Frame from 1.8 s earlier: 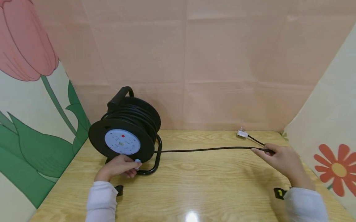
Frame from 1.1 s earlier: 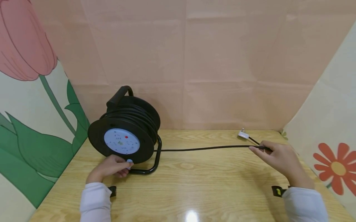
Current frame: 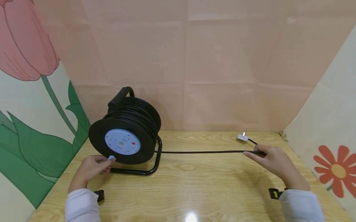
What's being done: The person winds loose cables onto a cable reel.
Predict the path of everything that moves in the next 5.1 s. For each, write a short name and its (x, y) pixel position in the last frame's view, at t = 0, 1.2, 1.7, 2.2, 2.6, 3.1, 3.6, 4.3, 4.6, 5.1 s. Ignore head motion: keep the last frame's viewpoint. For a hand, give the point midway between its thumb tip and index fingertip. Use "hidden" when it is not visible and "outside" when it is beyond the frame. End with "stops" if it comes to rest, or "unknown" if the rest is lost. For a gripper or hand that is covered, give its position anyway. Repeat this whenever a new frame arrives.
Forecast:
black cable end with white plug: (244, 138) (252, 142) (254, 145) (254, 156) (257, 156) (256, 156) (254, 157) (254, 160) (257, 160) (257, 161)
left hand: (123, 163) (109, 152) (105, 148) (102, 141) (102, 139) (103, 135) (106, 129) (110, 126) (114, 125) (123, 125)
right hand: (259, 157) (256, 156) (254, 160) (263, 162) (269, 162) (263, 160) (263, 162) (259, 161) stops

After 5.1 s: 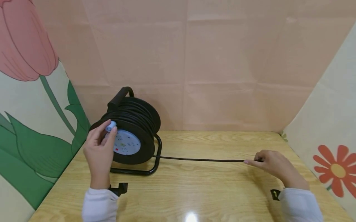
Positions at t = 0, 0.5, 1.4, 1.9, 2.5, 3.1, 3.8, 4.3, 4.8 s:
black cable end with white plug: (257, 161) (258, 161) (247, 162) (239, 164) (226, 163) (216, 166) (207, 163) (194, 159) (189, 159)
left hand: (122, 125) (129, 126) (146, 132) (154, 137) (162, 150) (160, 154) (156, 161) (149, 168) (145, 168)
right hand: (259, 164) (259, 164) (248, 165) (241, 167) (228, 166) (219, 169) (211, 165) (198, 161) (193, 160)

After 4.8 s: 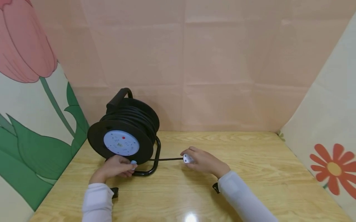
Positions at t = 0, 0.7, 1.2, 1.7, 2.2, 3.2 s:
black cable end with white plug: (187, 158) (172, 161) (167, 161) (162, 161) (149, 162) hidden
left hand: (144, 168) (130, 167) (124, 166) (120, 163) (115, 160) (106, 152)
right hand: (192, 160) (178, 163) (176, 163) (173, 162) (189, 157) (220, 160)

